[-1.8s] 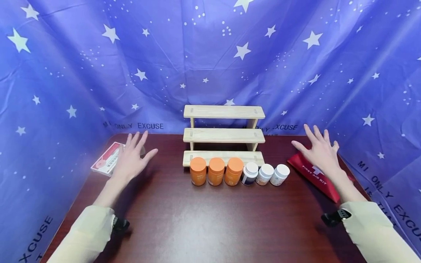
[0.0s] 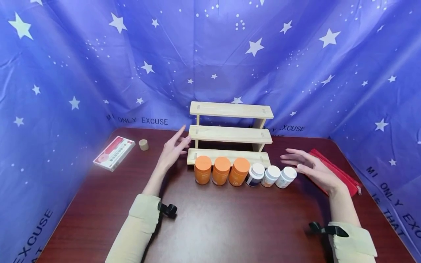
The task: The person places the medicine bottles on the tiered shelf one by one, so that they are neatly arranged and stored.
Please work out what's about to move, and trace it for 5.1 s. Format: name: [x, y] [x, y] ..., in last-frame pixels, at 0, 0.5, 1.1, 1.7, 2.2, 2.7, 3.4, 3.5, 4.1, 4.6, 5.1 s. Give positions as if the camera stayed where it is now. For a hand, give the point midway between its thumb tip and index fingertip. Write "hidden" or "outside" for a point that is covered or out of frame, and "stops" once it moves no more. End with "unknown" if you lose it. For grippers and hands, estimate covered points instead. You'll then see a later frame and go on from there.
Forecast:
white bottle with orange and white label: [285, 178] [285, 178] [285, 178] [286, 176] [286, 175] [294, 161] [295, 135] [293, 131] [265, 108] [243, 99] [226, 96]
right hand: [296, 160] [294, 164] [290, 171] [289, 175] [290, 174] [298, 160] [300, 132] [297, 127] [268, 102] [244, 92] [227, 89]

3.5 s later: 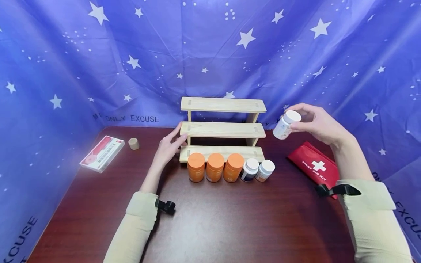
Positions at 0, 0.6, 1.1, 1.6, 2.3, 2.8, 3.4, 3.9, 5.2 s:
white bottle with orange and white label: [287, 125] [258, 103] [235, 94] [218, 91] [209, 91] stops
right hand: [291, 121] [261, 96] [236, 87] [218, 83] [209, 84] [206, 86] [207, 88] [214, 91] [254, 118]

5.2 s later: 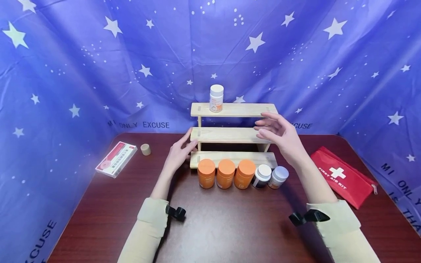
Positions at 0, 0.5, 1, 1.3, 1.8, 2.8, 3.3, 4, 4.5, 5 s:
white bottle with orange and white label: [278, 178] [278, 178] [278, 178] [278, 178] [278, 178] [278, 178] [278, 177] [280, 178] [285, 172] [284, 151]
right hand: [265, 122] [276, 135] [279, 147] [282, 153] [283, 163] [284, 176] [282, 176] [284, 176] [290, 170] [290, 147]

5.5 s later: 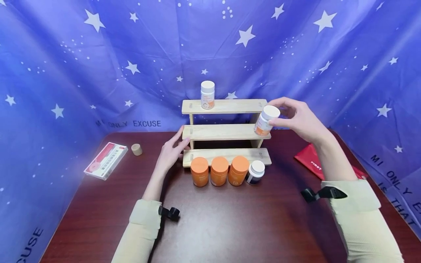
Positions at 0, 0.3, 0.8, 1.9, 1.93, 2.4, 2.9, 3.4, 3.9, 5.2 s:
white bottle with orange and white label: [266, 121] [254, 109] [237, 96] [228, 95] stops
right hand: [271, 114] [258, 101] [238, 89] [229, 87] [229, 87] [229, 87] [229, 87] [228, 85] [230, 85] [269, 124]

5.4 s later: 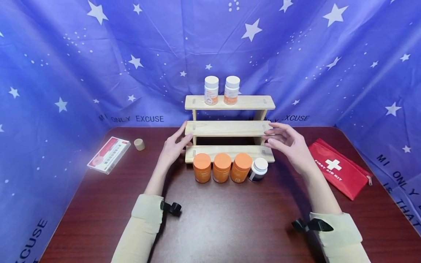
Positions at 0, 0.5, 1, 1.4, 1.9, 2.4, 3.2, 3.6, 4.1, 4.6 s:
white bottle with dark blue label: [258, 169] [258, 169] [258, 169] [258, 170] [258, 170] [259, 169] [267, 155] [269, 135] [267, 109] [260, 90]
right hand: [273, 132] [268, 151] [265, 163] [263, 166] [262, 167] [263, 166] [272, 149] [275, 127] [272, 99] [264, 80]

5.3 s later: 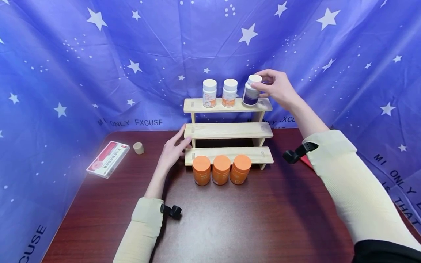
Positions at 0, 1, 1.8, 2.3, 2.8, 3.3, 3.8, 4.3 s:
right hand: [255, 80] [254, 82] [264, 82] [273, 94] [263, 123] [251, 147] [246, 161] [243, 168]

